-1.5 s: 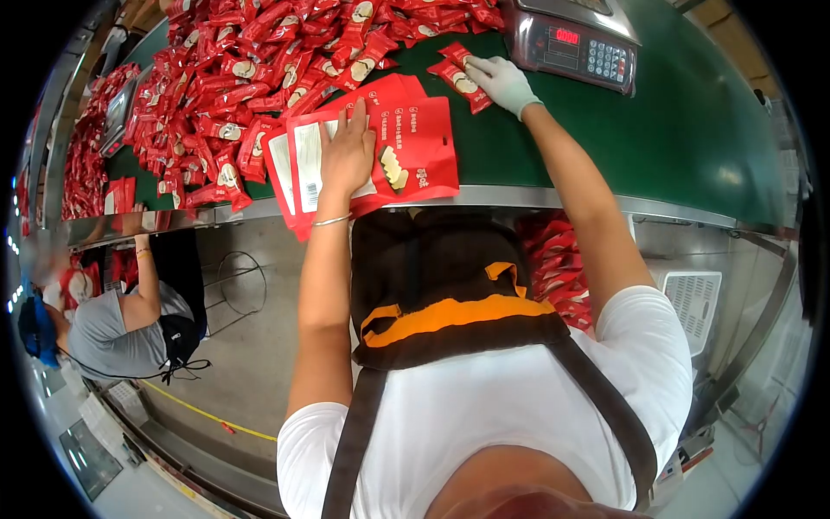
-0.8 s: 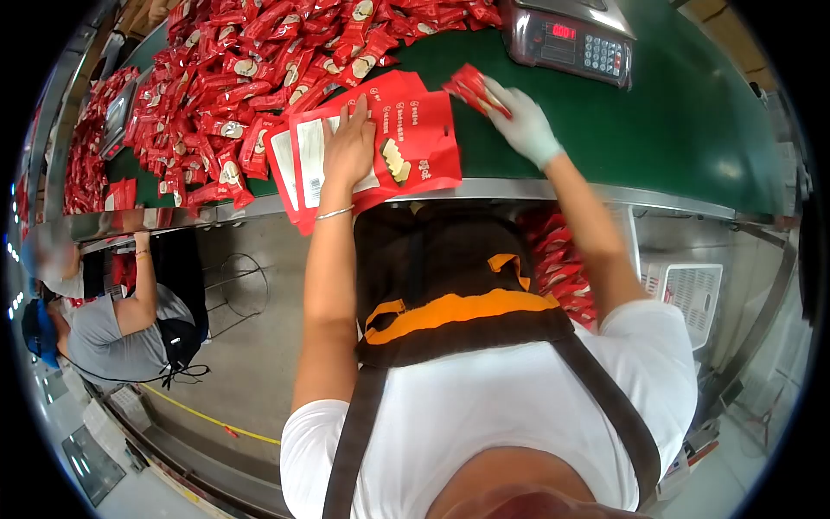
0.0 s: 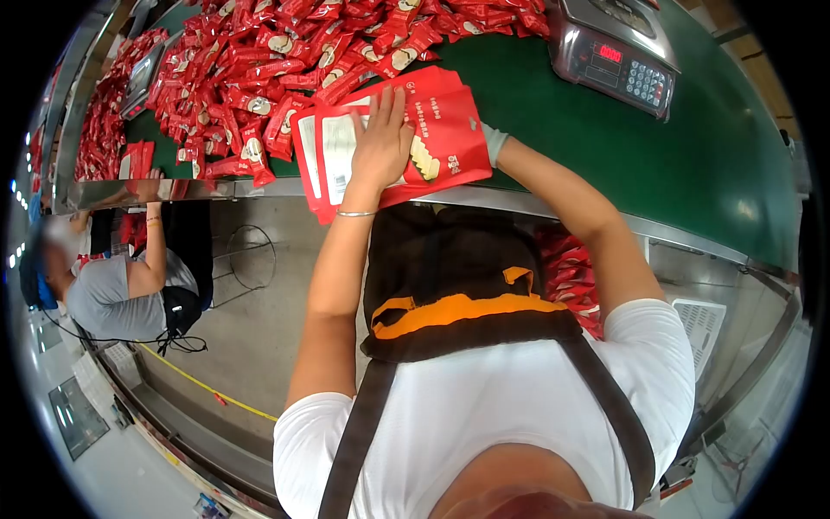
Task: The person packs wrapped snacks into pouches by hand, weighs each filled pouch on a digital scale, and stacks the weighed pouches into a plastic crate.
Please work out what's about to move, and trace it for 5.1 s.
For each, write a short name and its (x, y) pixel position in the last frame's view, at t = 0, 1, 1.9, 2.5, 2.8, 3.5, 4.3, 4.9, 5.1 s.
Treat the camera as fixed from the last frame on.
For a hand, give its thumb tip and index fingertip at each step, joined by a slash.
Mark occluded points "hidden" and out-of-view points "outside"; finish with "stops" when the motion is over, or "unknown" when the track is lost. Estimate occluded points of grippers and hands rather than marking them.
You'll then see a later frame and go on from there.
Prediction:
red snack pouch with white label: (405, 143) (397, 140) (400, 142) (391, 144) (385, 146) (386, 129) (510, 29) (650, 42) (650, 42)
left hand: (411, 120)/(398, 87) (407, 121)/(399, 91) (406, 118)/(394, 90) (467, 89)/(461, 90) (463, 67)/(464, 68) (466, 45)/(475, 50) (600, 31)/(604, 15) (459, 172)/(450, 140) (460, 160)/(447, 132)
right hand: (440, 119)/(420, 116) (460, 119)/(449, 117) (497, 133)/(486, 113) (443, 150)/(423, 125) (418, 122)/(401, 115) (413, 126)/(395, 116) (573, 32)/(572, 23) (653, 131)/(640, 127) (643, 149)/(636, 145)

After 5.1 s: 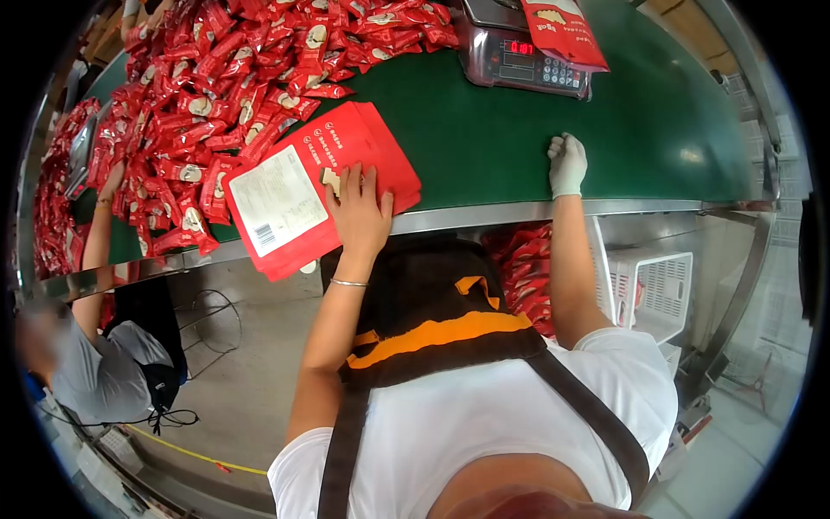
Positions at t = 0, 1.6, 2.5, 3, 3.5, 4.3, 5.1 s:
red snack pouch with white label: (562, 29) (659, 117) (630, 159) (330, 239) (327, 287) (321, 268) (348, 267)
red wrapped snack: hidden hidden hidden hidden hidden (317, 27) (505, 8)
left hand: (389, 190)/(371, 166) (387, 186)/(372, 165) (411, 201)/(393, 165) (316, 297)/(299, 255) (318, 317)/(300, 285) (280, 332)/(283, 304) (286, 315)/(292, 285)
right hand: (570, 134)/(563, 131) (653, 133)/(669, 125) (647, 176)/(647, 138) (432, 249)/(396, 218) (395, 286)/(361, 268) (330, 40)/(307, 32) (606, 26)/(604, 32)

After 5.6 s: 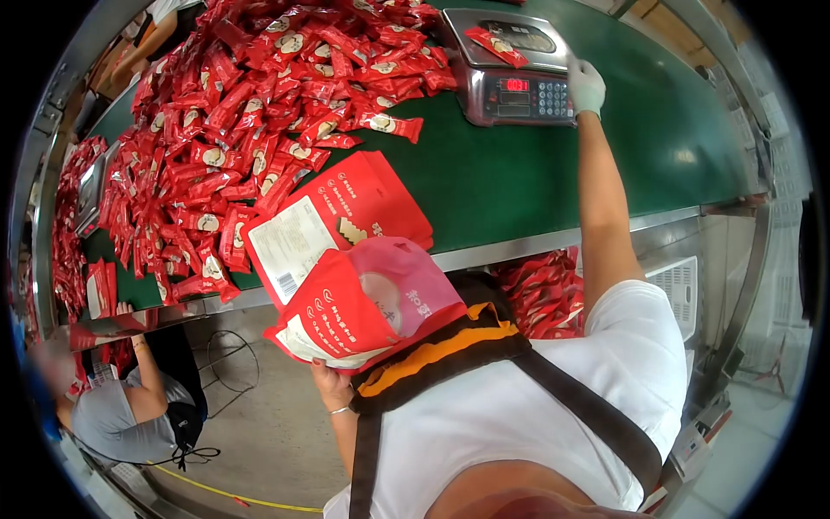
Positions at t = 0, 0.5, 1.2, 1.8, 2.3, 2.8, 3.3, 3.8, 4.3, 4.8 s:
red snack pouch with white label: (366, 306) (361, 271) (387, 288) (541, 50) (540, 59) (540, 59) (594, 226) (601, 328) hidden hidden
red wrapped snack: (497, 47) (432, 206) hidden hidden hidden hidden hidden hidden hidden hidden
left hand: (312, 356)/(318, 326) (318, 336)/(319, 306) (351, 319)/(344, 284) (387, 252)/(378, 233) (400, 229)/(378, 207) (400, 228)/(379, 210) unknown
right hand: (568, 53)/(569, 58) (470, 201)/(438, 168) (456, 285)/(437, 181) (556, 56)/(554, 55) (601, 172)/(577, 164) (602, 157)/(574, 155) unknown

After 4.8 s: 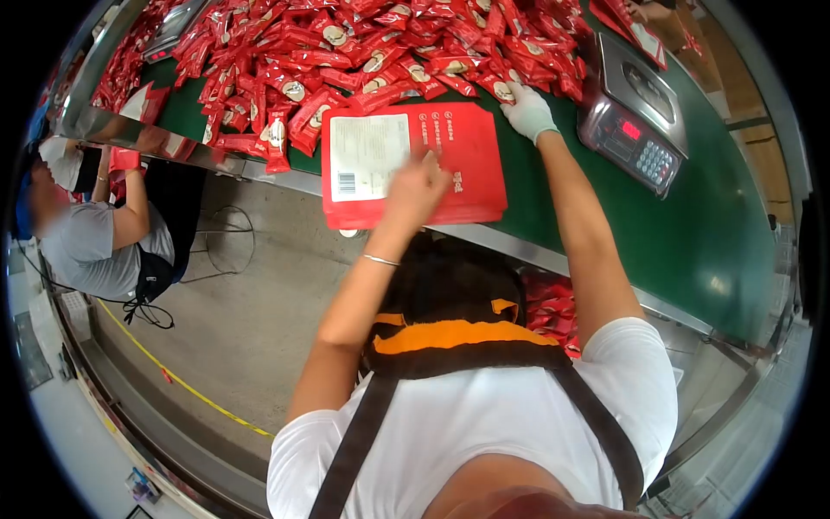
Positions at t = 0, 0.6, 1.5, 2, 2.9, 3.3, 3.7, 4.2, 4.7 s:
red snack pouch with white label: (411, 161) (411, 161) (411, 161) (411, 161) (415, 161) (420, 163) (444, 181) (429, 165) (435, 171)
pair of red wrapped snacks: hidden (422, 65) (531, 152) (522, 137) (524, 179) (490, 205) hidden hidden hidden
pair of red wrapped snacks: hidden hidden (591, 166) (604, 181) stops
left hand: (446, 169)/(435, 138) (407, 95)/(404, 66) (499, 198)/(498, 154) (471, 206)/(469, 182) (472, 187)/(461, 169) (461, 181)/(457, 177) (490, 161)/(497, 142) (419, 118)/(420, 113) (430, 148)/(424, 113)
right hand: (502, 103)/(507, 76) (444, 80)/(430, 44) (589, 157)/(602, 136) (536, 141)/(537, 113) (528, 202)/(535, 165) (508, 223)/(503, 189) (458, 182)/(446, 163) (449, 185)/(439, 170) (542, 179)/(546, 160)

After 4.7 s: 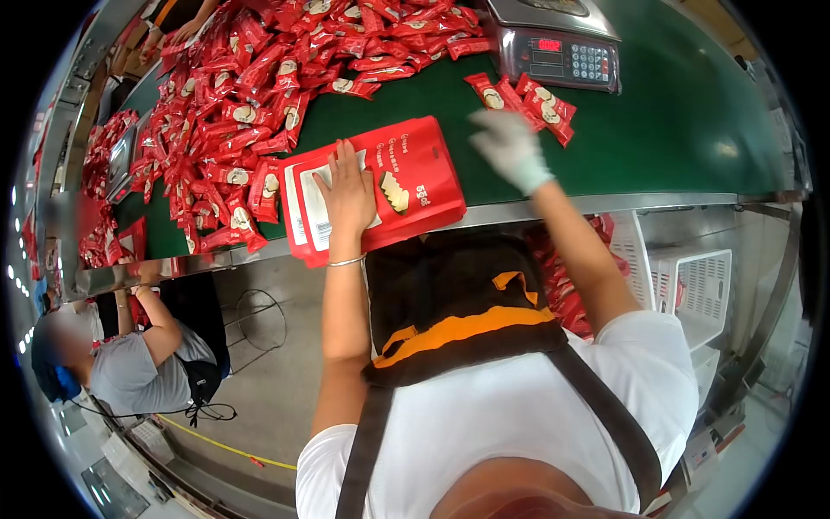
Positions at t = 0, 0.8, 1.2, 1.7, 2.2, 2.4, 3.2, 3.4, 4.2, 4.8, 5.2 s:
red snack pouch with white label: (381, 184) (381, 184) (384, 186) (380, 184) (380, 184) (380, 184) (380, 184) (380, 184) (380, 184) (373, 186) (365, 181)
pair of red wrapped snacks: (501, 99) (482, 142) hidden hidden hidden hidden hidden hidden hidden hidden hidden
pair of red wrapped snacks: (547, 108) (547, 108) (547, 108) (533, 94) (520, 110) (456, 159) hidden hidden hidden hidden hidden
red wrapped snack: hidden hidden hidden hidden hidden hidden (458, 44) (434, 71) hidden hidden hidden
left hand: (365, 168)/(345, 141) (365, 165)/(346, 141) (375, 167)/(356, 136) (373, 166)/(365, 140) (369, 166)/(361, 141) (370, 165)/(360, 139) (377, 172)/(362, 144) (378, 170)/(358, 144) (389, 172)/(371, 138) (387, 144)/(378, 134) (368, 115)/(363, 117)
right hand: (480, 140)/(474, 120) (501, 154)/(490, 123) (401, 192)/(386, 181) (549, 108)/(531, 85) (539, 128)/(520, 99) (471, 167)/(449, 148) (474, 50)/(457, 28) (446, 78)/(443, 59) (417, 184)/(402, 171) (386, 192)/(372, 180) (424, 128)/(417, 113)

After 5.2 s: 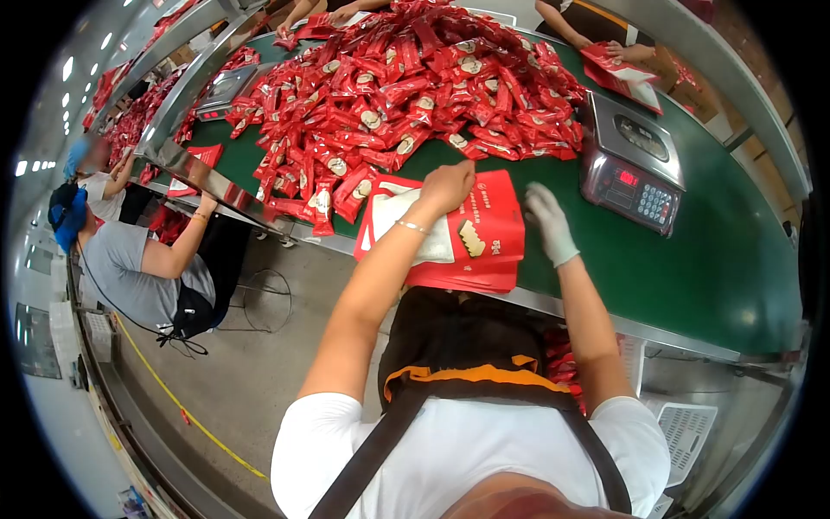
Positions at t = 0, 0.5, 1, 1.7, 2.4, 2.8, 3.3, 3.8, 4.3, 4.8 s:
red snack pouch with white label: (446, 226) (626, 136) (650, 160) (655, 171) (654, 181) (654, 181) (643, 165) (637, 189) (456, 313) (404, 290)
left hand: (475, 175)/(470, 175) (495, 255)/(497, 231) (495, 275)/(495, 243) (498, 270)/(493, 240) (497, 268)/(493, 239) (497, 268)/(493, 238) (498, 268)/(493, 239) (468, 238)/(471, 221) (400, 330)/(405, 300) (339, 326)/(353, 310)
right hand: (513, 205)/(510, 192) (632, 155)/(634, 151) (646, 255)/(637, 253) (674, 157)/(654, 153) (685, 220)/(667, 225) (680, 220)/(659, 216) (663, 160)/(657, 166) (662, 187)/(656, 184) (521, 307)/(509, 293) (521, 173)/(515, 161)

